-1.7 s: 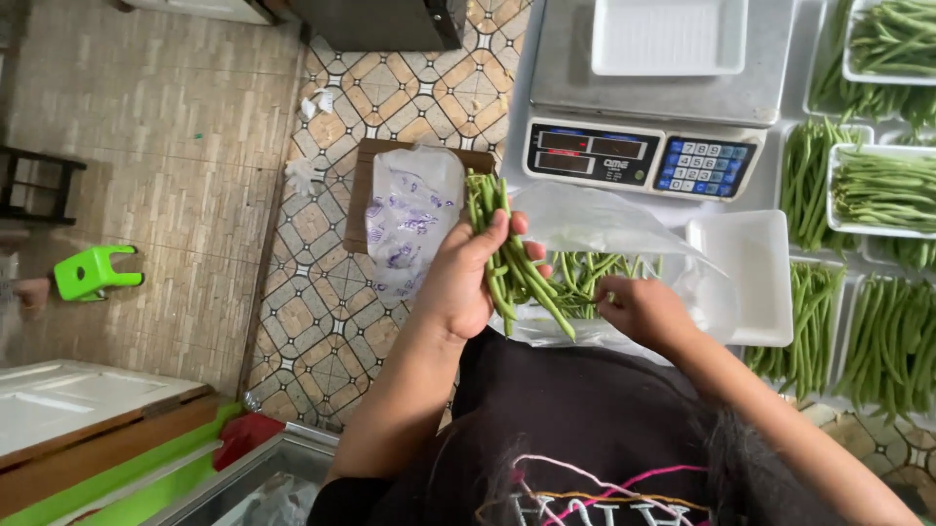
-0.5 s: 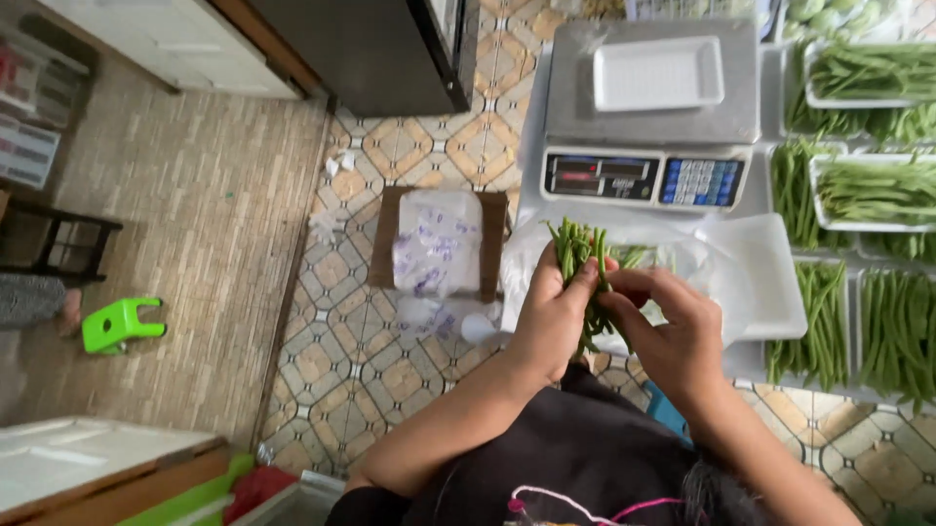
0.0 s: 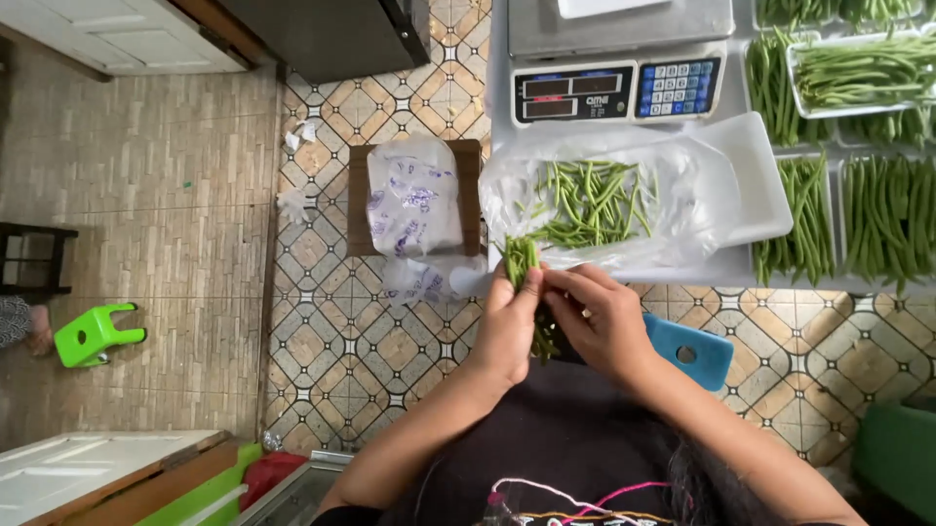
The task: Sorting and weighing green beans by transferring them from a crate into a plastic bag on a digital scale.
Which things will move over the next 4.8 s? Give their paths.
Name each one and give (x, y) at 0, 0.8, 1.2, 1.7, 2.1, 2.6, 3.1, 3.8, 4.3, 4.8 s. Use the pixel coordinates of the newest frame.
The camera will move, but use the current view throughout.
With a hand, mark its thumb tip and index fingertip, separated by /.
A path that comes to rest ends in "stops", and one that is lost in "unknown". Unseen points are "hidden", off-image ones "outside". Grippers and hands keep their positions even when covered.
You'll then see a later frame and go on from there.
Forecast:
large bunch of green beans: (529, 289) (417, 359) (427, 342) (466, 281) (577, 222) (568, 268) (530, 284) (530, 268) (528, 270) (577, 218)
left hand: (536, 265)/(537, 252) (395, 327)/(409, 313) (411, 310)/(412, 291) (457, 243)/(474, 236) (586, 187)/(584, 160) (570, 239)/(575, 223) (533, 256)/(539, 250) (520, 232)/(534, 230) (523, 224)/(534, 211) (576, 189)/(573, 171)
right hand: (552, 289)/(539, 277) (621, 222)/(616, 218) (603, 216)/(595, 211) (613, 197)/(610, 189) (702, 170)/(694, 154) (612, 230)/(621, 222) (574, 233)/(579, 225) (605, 304)/(603, 295) (572, 319)/(563, 312) (634, 252)/(622, 247)

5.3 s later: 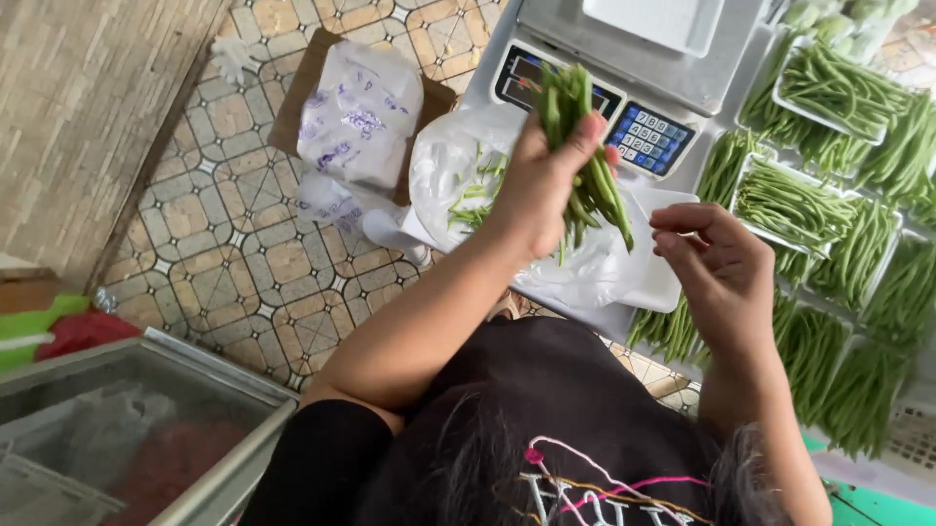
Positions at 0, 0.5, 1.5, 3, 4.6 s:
large bunch of green beans: (579, 152) (506, 77) (472, 55) (546, 133) (660, 52)
left hand: (594, 123)/(592, 109) (518, 37)/(517, 38) (488, 15)/(490, 27) (578, 109)/(574, 100) (670, 79)/(672, 60)
right hand: (661, 234)/(659, 218) (541, 263)/(534, 262) (556, 230)/(552, 223) (576, 142)/(555, 157) (651, 99)/(629, 83)

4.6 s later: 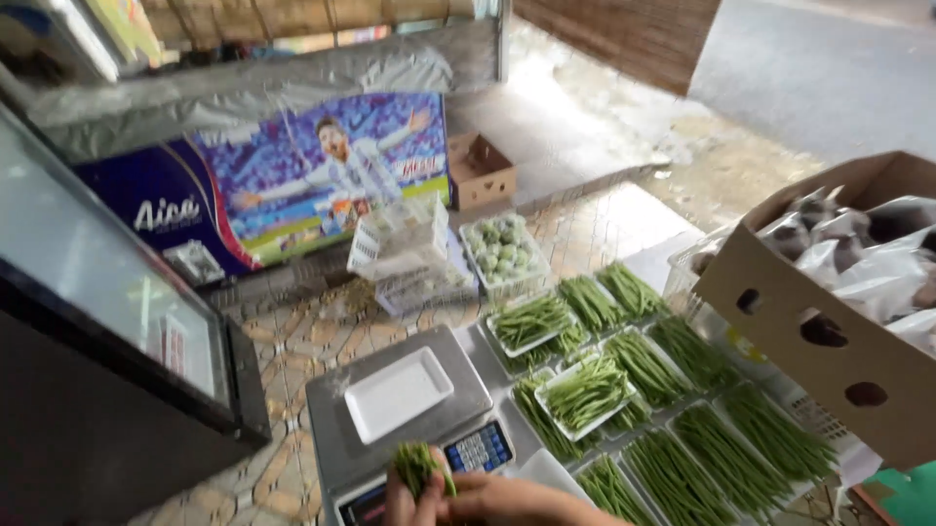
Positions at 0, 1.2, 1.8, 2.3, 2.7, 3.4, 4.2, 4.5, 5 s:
large bunch of green beans: (418, 470) (384, 392) (410, 394) (405, 395) (409, 393) (397, 397) (388, 400) (383, 404) (382, 405)
left hand: (439, 474)/(432, 455) (373, 411)/(339, 405) (402, 401)/(396, 386) (384, 407)/(384, 388) (397, 399)/(388, 381) (332, 377)/(330, 374) (351, 439)/(349, 443) (353, 434)/(352, 432) (337, 436)/(336, 430)
right hand: (438, 511)/(420, 504) (412, 409)/(415, 396) (418, 412)/(416, 391) (410, 389)/(404, 379) (416, 374)/(405, 376) (411, 374)/(401, 377) (399, 415)/(389, 380) (395, 410)/(382, 388) (392, 418)/(381, 388)

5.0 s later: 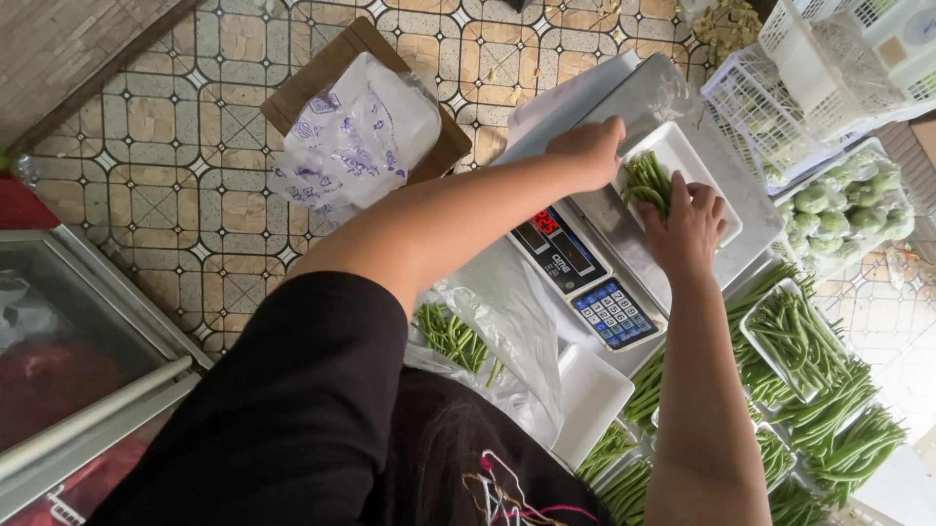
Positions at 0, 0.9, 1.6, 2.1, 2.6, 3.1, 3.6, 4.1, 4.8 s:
large bunch of green beans: (652, 186) (646, 220) (646, 220) (646, 220) (646, 220) (646, 220) (646, 220) (646, 220) hidden
small bunch of green beans: hidden hidden hidden hidden hidden (446, 363) (431, 406) (416, 393) (458, 374)
clear plastic bag of loose green beans: (480, 336) (480, 336) (474, 338) (426, 357) (399, 365) (391, 405) stops
left hand: (614, 156)/(615, 145) (425, 207)/(438, 188) (480, 325)/(517, 303) (459, 331)/(484, 320) (451, 338)/(481, 326) (443, 332)/(450, 333) (460, 385)/(472, 387) (440, 355)/(448, 358) (472, 377)/(482, 366)
right hand: (639, 207)/(676, 174) (515, 467)/(499, 441) (428, 412)/(423, 405) (486, 357)/(501, 349) (494, 349)/(503, 345) (449, 385)/(442, 383) (419, 417)/(413, 417) (476, 443)/(485, 435) (460, 371)/(461, 367)

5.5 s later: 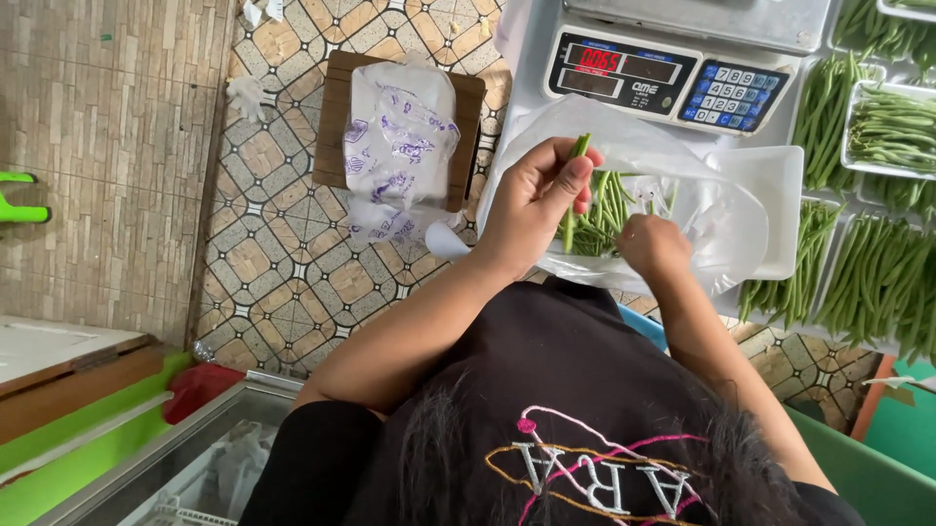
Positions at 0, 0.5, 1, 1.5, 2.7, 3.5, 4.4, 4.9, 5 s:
small bunch of green beans: (572, 190) (566, 195) (558, 209) (562, 213) (561, 220) (626, 236) (553, 200) (540, 207) (545, 208)
left hand: (589, 161)/(601, 161) (580, 161)/(596, 165) (573, 176)/(586, 181) (582, 179)/(593, 187) (577, 188)/(589, 197) (661, 194)/(665, 210) (567, 165)/(584, 173) (549, 173)/(565, 181) (558, 174)/(574, 184)
right hand: (620, 243)/(624, 240) (650, 216)/(644, 206) (651, 211)/(657, 194) (606, 232)/(611, 233) (610, 236)/(616, 233) (660, 227)/(666, 224) (600, 221)/(595, 200) (658, 190)/(658, 189) (662, 183)/(666, 191)

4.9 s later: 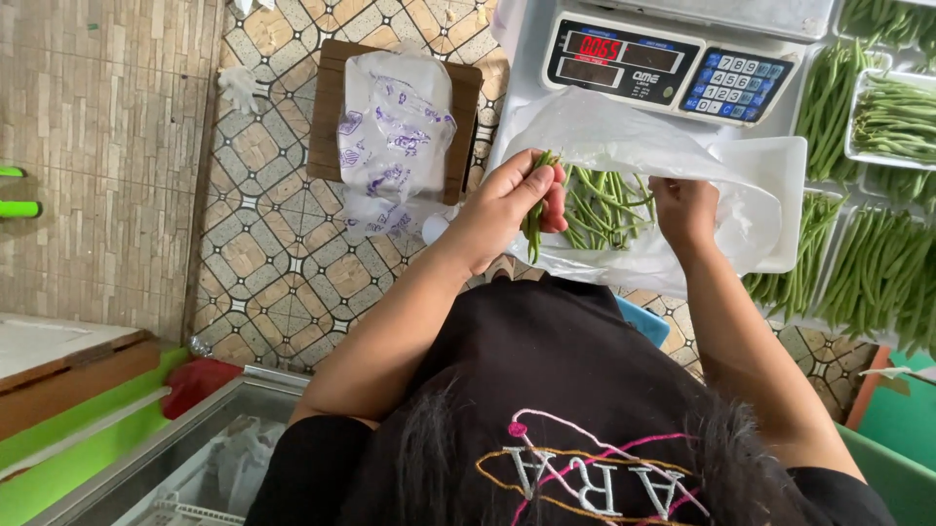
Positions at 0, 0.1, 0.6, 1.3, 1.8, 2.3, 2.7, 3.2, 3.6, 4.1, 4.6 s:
small bunch of green beans: (538, 203) (543, 205) (545, 204) (550, 202) (609, 149) (645, 202) (642, 215) (537, 183) (488, 205) (481, 213) (464, 218)
clear plastic bag of loose green beans: (629, 190) (629, 191) (641, 200) (641, 200) (641, 200) (641, 200) (641, 200) (641, 200) (608, 199) stops
left hand: (547, 168)/(563, 176) (557, 169)/(573, 180) (556, 169)/(570, 179) (558, 166)/(565, 180) (636, 118)/(636, 135) (650, 177)/(651, 189) (658, 190)/(662, 190) (528, 147)/(545, 155) (472, 159)/(485, 163) (481, 167)/(494, 172) (462, 173)/(475, 177)
right hand: (658, 184)/(657, 183) (662, 177)/(665, 185) (581, 237)/(565, 209) (620, 220)/(606, 202) (630, 194)/(627, 174) (678, 247)/(670, 240) (656, 248)/(647, 243) (679, 253)/(667, 235) (591, 294)/(572, 295) (595, 245)/(579, 221) (613, 224)/(612, 208)

